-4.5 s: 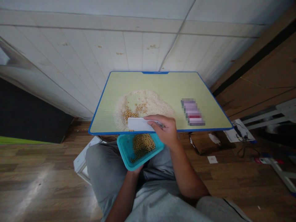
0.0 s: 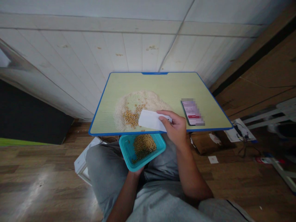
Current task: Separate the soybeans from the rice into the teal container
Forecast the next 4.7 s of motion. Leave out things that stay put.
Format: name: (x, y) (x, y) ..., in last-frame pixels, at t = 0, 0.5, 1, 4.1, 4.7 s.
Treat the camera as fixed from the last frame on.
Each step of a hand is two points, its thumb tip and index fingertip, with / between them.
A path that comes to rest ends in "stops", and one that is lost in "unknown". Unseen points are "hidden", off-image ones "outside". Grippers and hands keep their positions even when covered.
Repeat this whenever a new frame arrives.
white flat rectangular scraper: (153, 120) (151, 124) (151, 124) (160, 114) (164, 108)
right hand: (160, 117)/(156, 113) (156, 120)/(152, 118) (157, 120)/(152, 118) (167, 112)/(166, 107) (171, 105)/(169, 100)

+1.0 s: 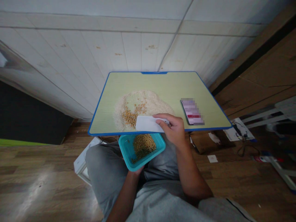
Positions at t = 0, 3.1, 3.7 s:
white flat rectangular scraper: (151, 124) (160, 114) (164, 107)
right hand: (156, 120)/(152, 118) (167, 111)/(165, 106) (170, 105)/(169, 99)

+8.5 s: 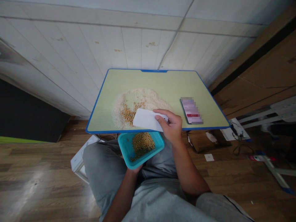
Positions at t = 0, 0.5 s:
right hand: (155, 116)/(151, 113) (160, 114)/(157, 109)

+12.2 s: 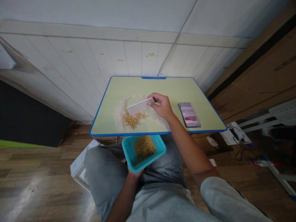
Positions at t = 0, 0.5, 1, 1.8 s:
white flat rectangular scraper: (140, 106) (146, 103) (145, 107) (150, 103)
right hand: (148, 103)/(146, 102) (152, 98)/(152, 97) (153, 102)/(151, 99) (156, 97)/(155, 97)

